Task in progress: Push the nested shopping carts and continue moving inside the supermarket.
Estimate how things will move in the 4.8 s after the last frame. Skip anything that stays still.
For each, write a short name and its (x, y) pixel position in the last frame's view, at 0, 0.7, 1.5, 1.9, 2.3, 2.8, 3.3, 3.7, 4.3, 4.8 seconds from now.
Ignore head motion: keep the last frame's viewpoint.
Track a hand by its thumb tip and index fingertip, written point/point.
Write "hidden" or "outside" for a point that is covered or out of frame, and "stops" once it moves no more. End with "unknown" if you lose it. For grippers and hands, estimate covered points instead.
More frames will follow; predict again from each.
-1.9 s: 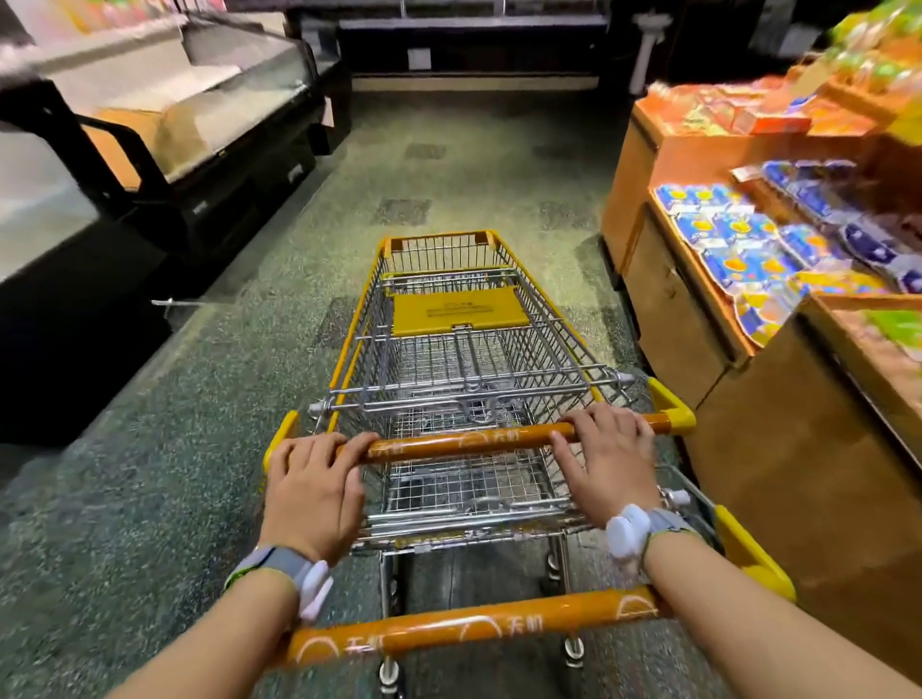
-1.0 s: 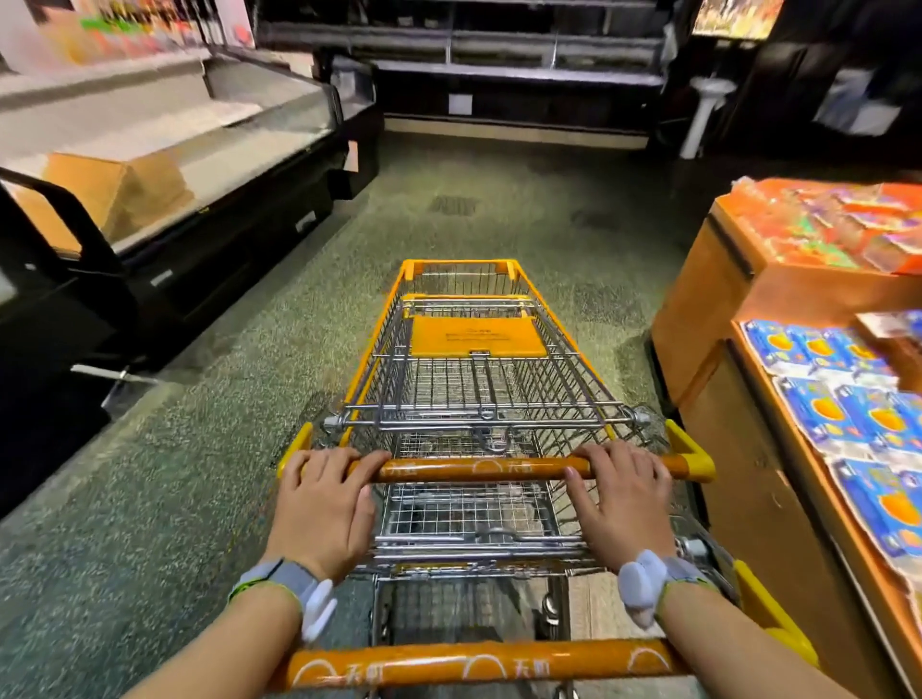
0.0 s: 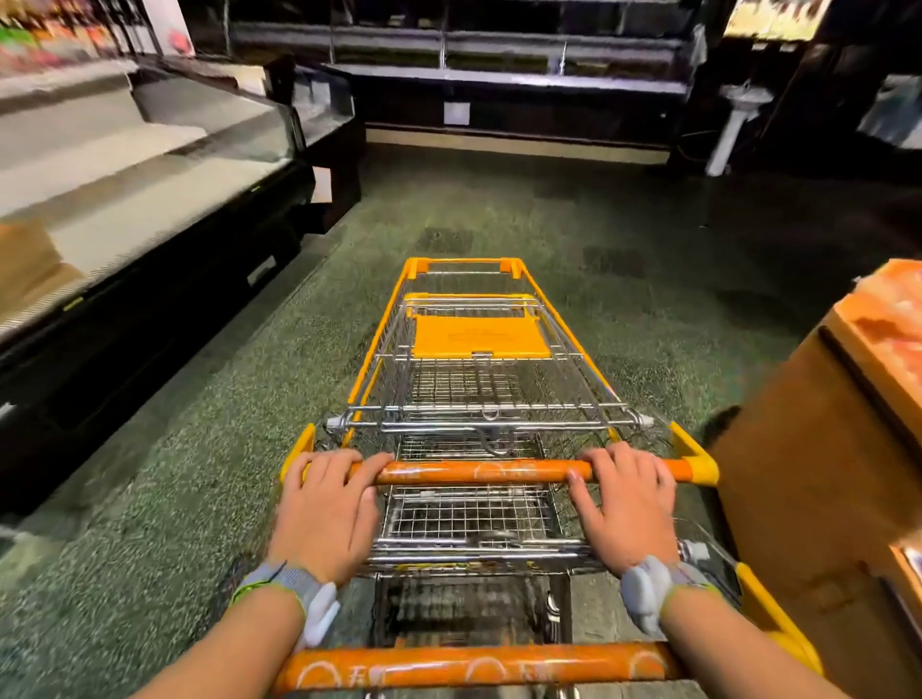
nested yellow shopping carts: (478, 418) (485, 235) (492, 153) (491, 129) (486, 113) (482, 98) (478, 87) (467, 78) (454, 70) (443, 65)
left hand: (365, 491)/(384, 462) (427, 261)/(432, 257) (458, 164)/(459, 166) (464, 139)/(463, 139) (463, 126)/(461, 126) (464, 107)/(462, 108) (463, 93)/(462, 93) (458, 82)/(456, 82) (449, 72)/(445, 73) (444, 68)/(439, 70)
right hand: (578, 474)/(587, 466) (541, 253)/(546, 261) (530, 161)/(533, 168) (523, 134)/(526, 140) (516, 116)/(519, 122) (508, 99)/(509, 105) (500, 88)/(502, 93) (487, 79)/(488, 86) (472, 68)/(473, 74) (459, 63)/(460, 66)

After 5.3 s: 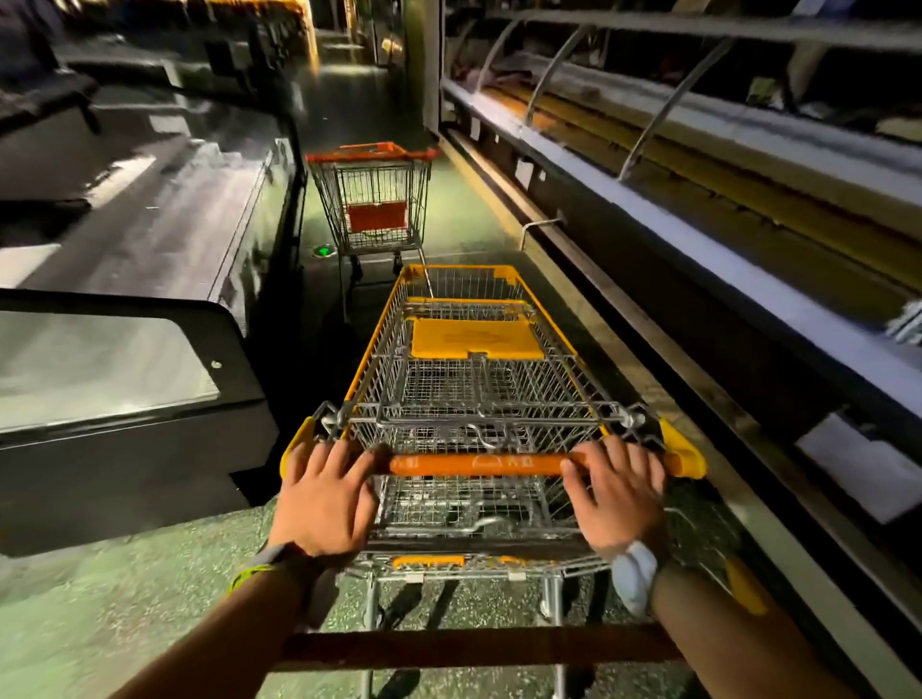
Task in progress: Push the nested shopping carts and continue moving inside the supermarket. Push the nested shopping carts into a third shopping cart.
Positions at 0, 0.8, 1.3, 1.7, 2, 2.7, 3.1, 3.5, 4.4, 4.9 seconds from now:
nested yellow shopping carts: (475, 418) (485, 303) (432, 249) (422, 223) (419, 212) (405, 196) (406, 319) stops
orange shopping cart: (373, 200) (373, 200) (373, 200) (373, 200) (373, 200) (373, 200) (373, 200) (373, 200) (371, 166) (371, 168)
left hand: (365, 491)/(368, 462) (422, 356)/(416, 338) (384, 288)/(381, 280) (375, 253)/(374, 245) (372, 246)/(371, 242) (366, 230)/(365, 229) (356, 172)/(348, 196) (379, 173)/(378, 178) (359, 151)/(353, 149) (352, 153)/(348, 149)
right hand: (575, 462)/(583, 466) (552, 320)/(557, 325) (495, 262)/(500, 270) (474, 238)/(480, 247) (468, 226)/(474, 235) (455, 209)/(460, 219) (435, 177)/(439, 186) (419, 180)/(420, 180) (397, 148)/(401, 138) (393, 148)/(401, 144)

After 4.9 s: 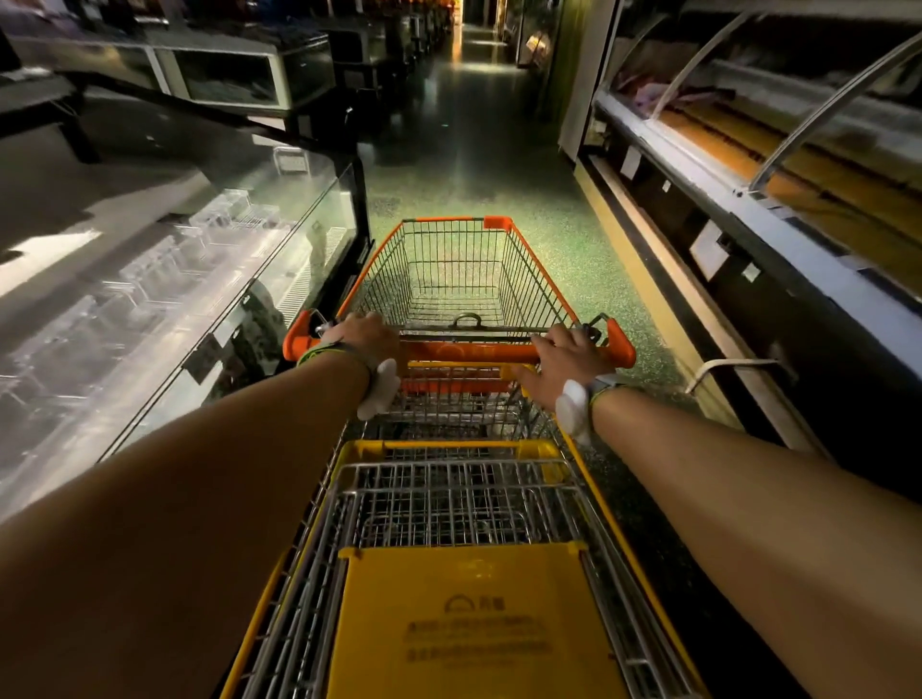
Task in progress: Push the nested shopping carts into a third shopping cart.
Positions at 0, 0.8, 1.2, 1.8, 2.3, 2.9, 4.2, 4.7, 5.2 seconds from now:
nested yellow shopping carts: (464, 569) (464, 569) (464, 569) (464, 569) (464, 569) (464, 569) outside outside (511, 543)
orange shopping cart: (460, 307) (457, 345) (456, 368) (462, 395) (466, 403) (470, 402) (471, 394) (478, 375) (491, 341)
left hand: (393, 363)/(389, 339) (362, 455)/(368, 441) (359, 490)/(352, 490) (360, 612)/(352, 603) outside/(365, 672) outside/(367, 644) outside outside (394, 591)/(374, 624)
right hand: (512, 365)/(537, 336) (518, 467)/(544, 427) (526, 557)/(552, 488) (554, 691)/(592, 597) outside/(625, 640) outside/(638, 616) outside outside (640, 588)/(619, 586)

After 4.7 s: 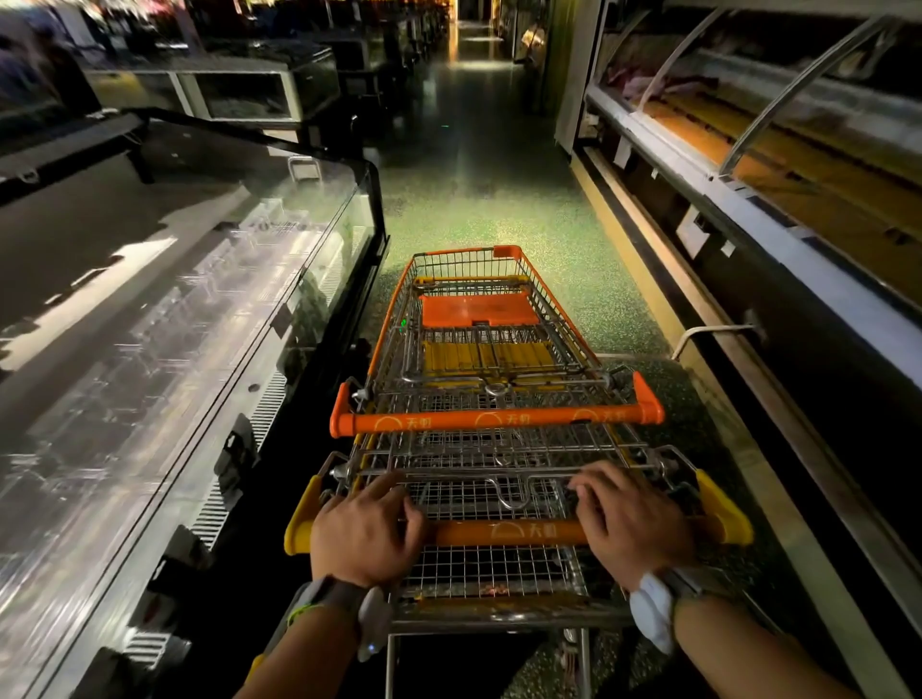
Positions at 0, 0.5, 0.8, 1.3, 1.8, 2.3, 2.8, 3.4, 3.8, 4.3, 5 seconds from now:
nested yellow shopping carts: (493, 473) (501, 430) (504, 401) (515, 354) (525, 311) (528, 275) (526, 250) (518, 227) (505, 215) (487, 198) (461, 184)
orange shopping cart: (481, 334) (488, 279) (497, 250) (523, 209) (542, 174) (540, 145) (540, 126) (537, 112) (516, 104) (497, 94) (472, 87)
left hand: (414, 498)/(400, 523) (433, 416)/(422, 436) (445, 366)/(434, 388) (476, 303)/(467, 325) (514, 246)/(503, 271) (527, 208)/(521, 228) (534, 182)/(525, 201) (541, 161)/(536, 178) (530, 152)/(528, 167) (518, 134)/(516, 149) (490, 129)/(494, 139)
right hand: (582, 486)/(577, 492) (570, 410)/(565, 424) (561, 365)/(559, 376) (572, 297)/(571, 318) (590, 243)/(586, 262) (588, 200)/(585, 219) (584, 172)/(580, 189) (579, 155)/(576, 165) (562, 141)/(558, 151) (541, 127)/(541, 139) (510, 113)/(507, 122)

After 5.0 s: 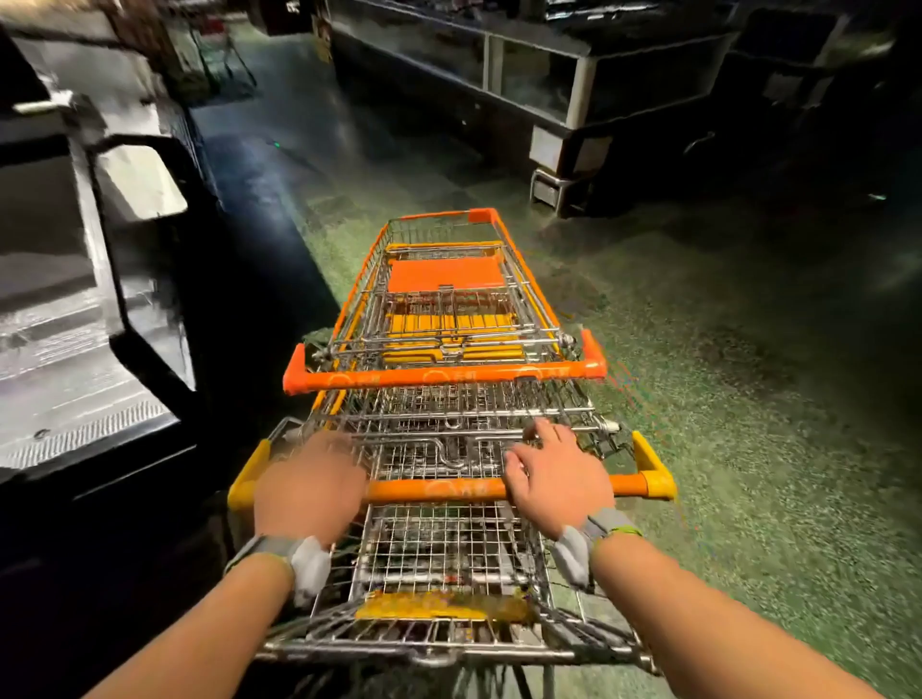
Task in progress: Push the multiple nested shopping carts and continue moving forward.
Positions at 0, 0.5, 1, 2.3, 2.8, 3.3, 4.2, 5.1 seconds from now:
nested yellow shopping carts: (451, 432) (496, 349) (532, 296) (530, 219) (519, 203) (514, 187) (454, 145) (388, 104)
orange shopping cart: (445, 297) (476, 232) (502, 194) (487, 148) (477, 135) (480, 122) (425, 92) (366, 59)
left hand: (353, 465)/(342, 499) (432, 381)/(425, 412) (475, 331)/(475, 354) (553, 257)/(526, 266) (533, 267)/(505, 235) (515, 239)/(494, 219) (464, 201)/(435, 174) (373, 151)/(360, 129)
right hand: (508, 448)/(512, 454) (556, 354)/(555, 369) (578, 300)/(576, 313) (580, 223)/(575, 234) (580, 247)/(560, 219) (566, 228)/(543, 199) (494, 176)/(477, 145) (411, 125)/(401, 104)

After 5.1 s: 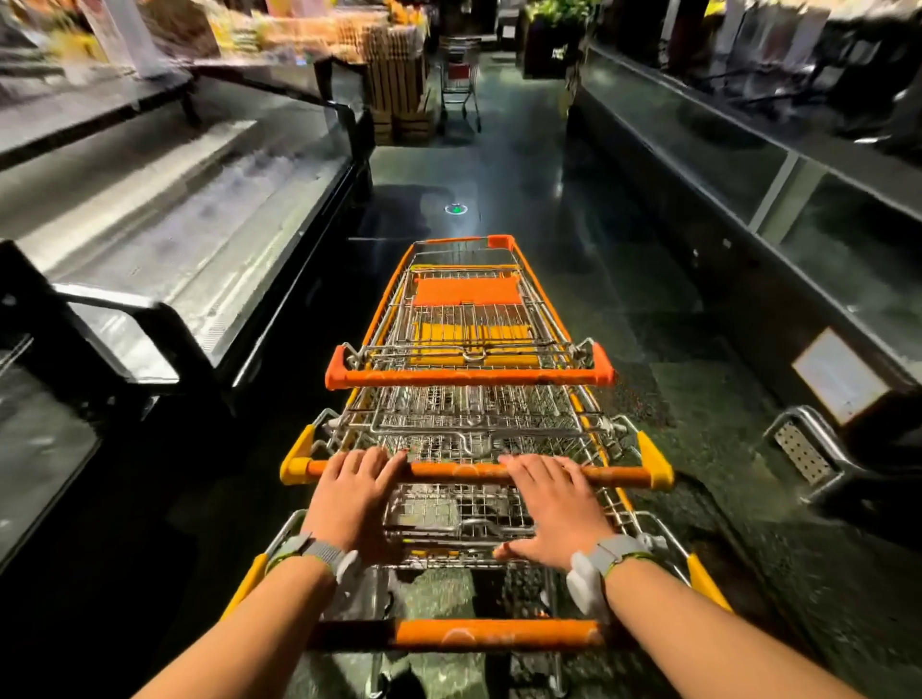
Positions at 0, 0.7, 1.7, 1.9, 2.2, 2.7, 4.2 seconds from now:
nested yellow shopping carts: (474, 429) (464, 258) (458, 157) (457, 145) (453, 131) (451, 114) (451, 70)
orange shopping cart: (467, 310) (459, 187) (456, 112) (454, 103) (450, 92) (448, 80) (449, 47)
left hand: (373, 555)/(382, 465) (405, 326)/(415, 285) (415, 191)/(424, 177) (421, 179)/(428, 159) (426, 168)/(429, 145) (426, 146)/(430, 128) (438, 91)/(438, 79)
right hand: (493, 542)/(503, 446) (481, 312)/(487, 268) (465, 183)/(471, 158) (464, 169)/(471, 148) (462, 152)/(468, 133) (462, 132)/(464, 114) (454, 83)/(459, 74)

